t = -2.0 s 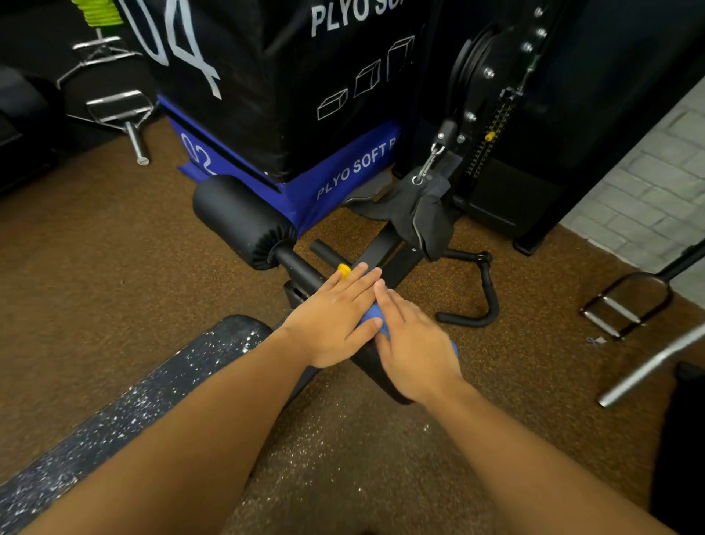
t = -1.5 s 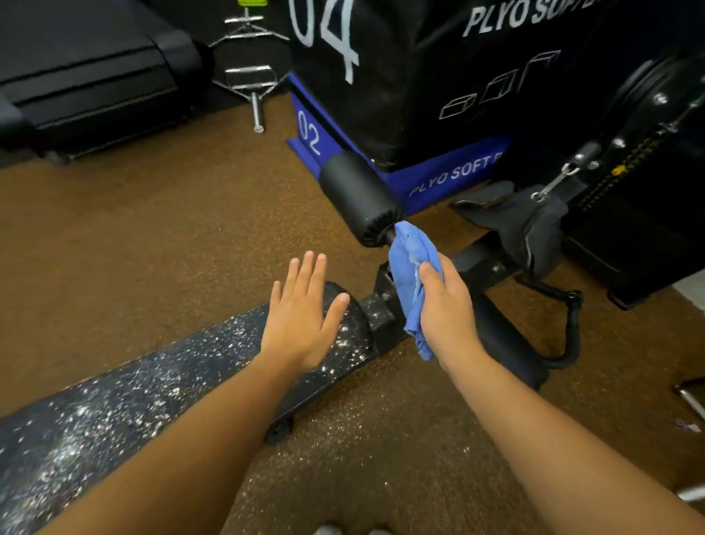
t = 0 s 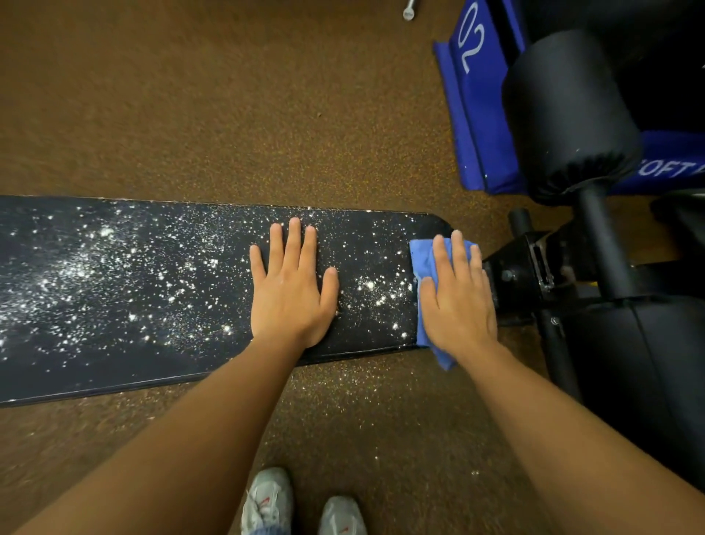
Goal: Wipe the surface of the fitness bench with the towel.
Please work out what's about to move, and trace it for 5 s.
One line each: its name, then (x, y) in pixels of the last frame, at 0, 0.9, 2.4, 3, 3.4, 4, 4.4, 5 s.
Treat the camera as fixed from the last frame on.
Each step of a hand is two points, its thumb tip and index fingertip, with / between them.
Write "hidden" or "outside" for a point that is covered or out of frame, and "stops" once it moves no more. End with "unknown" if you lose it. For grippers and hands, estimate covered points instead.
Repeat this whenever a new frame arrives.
blue towel: (444, 296) (422, 295) (406, 266) (393, 283) (374, 248) (374, 282) (385, 283) (374, 313)
left hand: (329, 265)/(305, 224) (326, 266)/(306, 227) (323, 269)/(306, 227) (317, 273)/(306, 229) (320, 272)/(307, 229) (315, 273)/(302, 229) stops
right hand: (428, 271)/(441, 232) (394, 288)/(401, 243) (373, 254)/(390, 215) (365, 277)/(374, 235) (349, 230)/(358, 193) (349, 281)/(354, 239) (355, 267)/(371, 224) (353, 316)/(362, 270)

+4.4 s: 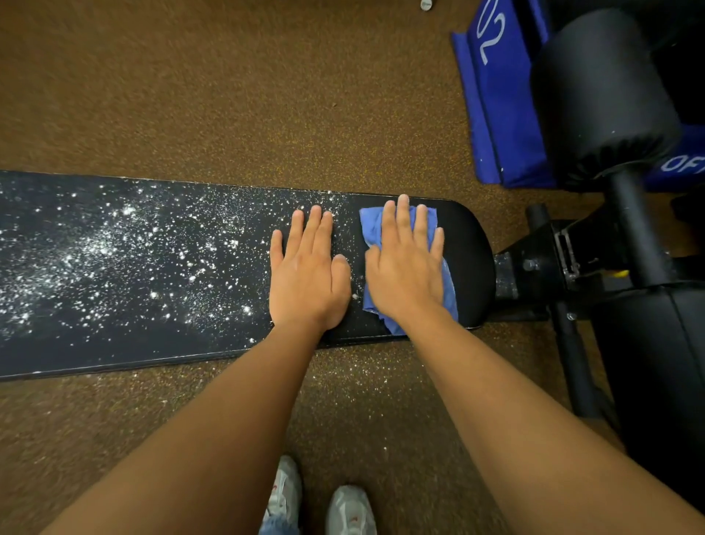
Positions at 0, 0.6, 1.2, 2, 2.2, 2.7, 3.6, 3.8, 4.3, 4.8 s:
blue towel: (405, 268) (394, 298) (427, 296) (409, 257) (407, 306) (356, 257) (328, 228) (335, 276) (325, 267) (322, 253)
left hand: (336, 254)/(324, 211) (333, 254)/(323, 211) (333, 254)/(321, 209) (334, 253)/(322, 208) (333, 254)/(320, 208) (314, 235)/(291, 201) (349, 235)/(334, 193) (359, 292)/(349, 247) (347, 279)/(332, 239) (345, 267)/(329, 229)
right hand: (375, 251)/(392, 209) (372, 300)/(382, 255) (402, 285)/(411, 239) (376, 248)/(396, 207) (379, 300)/(384, 252) (318, 230)/(334, 191) (400, 230)/(403, 205) stops

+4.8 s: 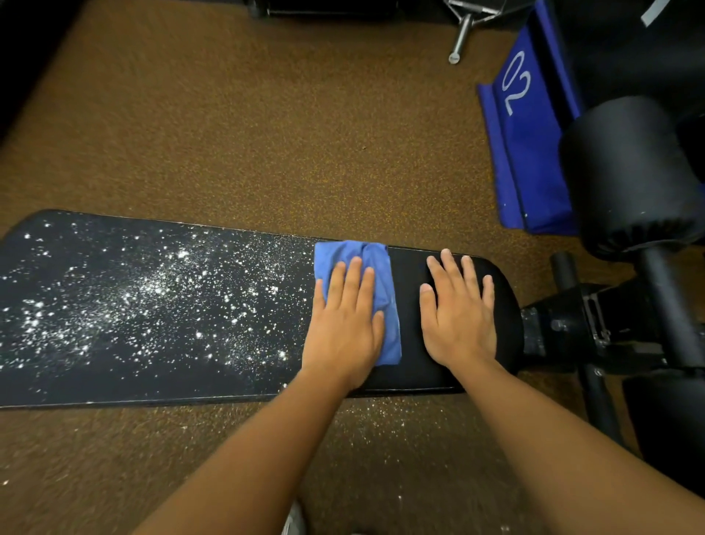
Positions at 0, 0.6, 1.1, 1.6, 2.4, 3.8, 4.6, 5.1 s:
blue towel: (356, 302) (339, 298) (332, 282) (331, 285) (295, 318) (332, 308) (321, 291) (315, 296)
left hand: (377, 318)/(363, 279) (365, 317)/(350, 276) (350, 288)/(335, 251) (352, 286)/(338, 248) (320, 334)/(312, 291) (350, 306)/(346, 265) (344, 295)/(335, 257) (262, 303)/(250, 250)
right hand: (427, 284)/(435, 257) (427, 285)/(437, 256) (426, 285)/(437, 256) (424, 286)/(436, 256) (419, 288)/(435, 256) (405, 296)/(421, 260) stops

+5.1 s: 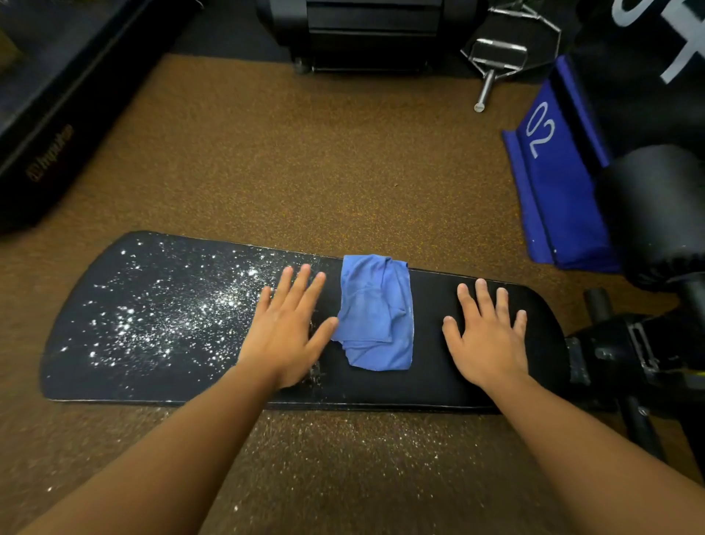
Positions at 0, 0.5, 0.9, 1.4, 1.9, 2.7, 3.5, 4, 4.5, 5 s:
blue towel: (376, 312) (369, 311) (372, 312) (342, 322) (336, 300) (311, 365) (299, 309) (299, 307) (308, 293) (303, 301)
left hand: (331, 316)/(317, 270) (262, 307)/(250, 268) (233, 309)/(231, 275) (234, 311)/(233, 276) (233, 311)/(233, 276) (230, 313)/(232, 276) stops
right hand: (450, 315)/(465, 283) (337, 298)/(361, 257) (342, 294)/(375, 265) (323, 303)/(344, 269) (312, 287)/(339, 257) (296, 354)/(313, 312) (278, 307)/(300, 270) (279, 294)/(302, 259) (288, 284)/(311, 250) (285, 284)/(309, 252)

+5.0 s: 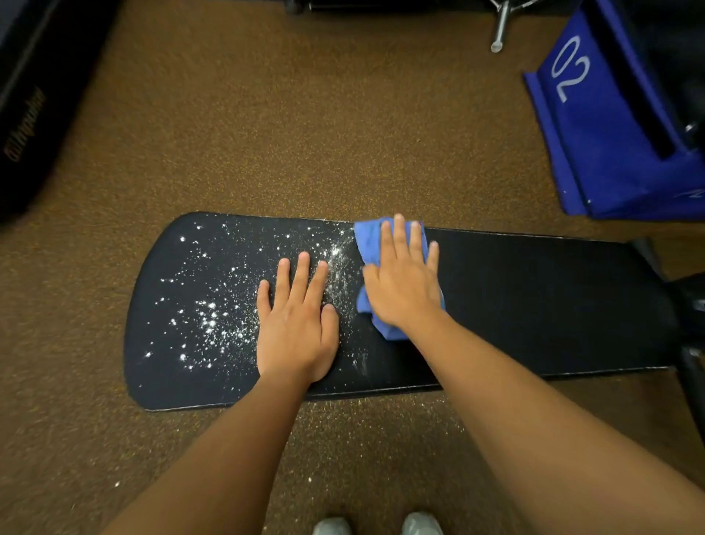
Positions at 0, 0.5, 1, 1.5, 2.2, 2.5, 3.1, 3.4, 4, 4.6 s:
blue towel: (398, 278) (403, 305) (392, 308) (409, 301) (364, 293) (385, 308) (382, 282) (357, 305) (357, 306) (348, 285)
left hand: (326, 300)/(319, 259) (326, 301)/(318, 259) (321, 306)/(315, 260) (320, 304)/(315, 260) (314, 300)/(297, 255) (318, 301)/(301, 256) (321, 302)/(300, 257) (322, 298)/(303, 257) (380, 289)/(357, 254) (380, 286)/(363, 239)
right hand: (375, 261)/(393, 223) (378, 283)/(394, 240) (365, 292)/(383, 246) (379, 282)/(395, 239) (338, 286)/(355, 241) (362, 288)/(380, 244) (352, 277)/(373, 232) (327, 294)/(341, 244) (398, 282)/(395, 252) (395, 284)/(396, 254)

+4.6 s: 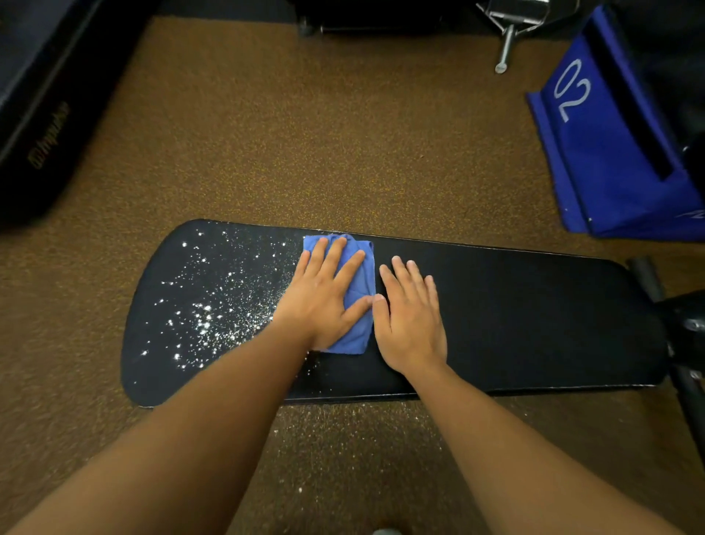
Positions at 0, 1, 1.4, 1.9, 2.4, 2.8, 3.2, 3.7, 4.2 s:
blue towel: (338, 293) (320, 300) (332, 298) (326, 340) (308, 345) (307, 285) (323, 317) (309, 354) (282, 344)
left hand: (368, 295)/(355, 250) (332, 300)/(323, 265) (349, 294)/(340, 256) (348, 326)/(334, 288) (328, 346)/(316, 304) (319, 280)/(305, 244) (344, 311)/(333, 269) (331, 361)/(321, 319) (297, 342)/(288, 303)
right hand: (382, 293)/(386, 265) (379, 292)/(387, 261) (379, 293)/(388, 263) (378, 295)/(389, 263) (378, 295)/(389, 262) (380, 294)/(389, 263) (378, 296)/(388, 263) (375, 297)/(389, 264) (366, 301)/(379, 265)

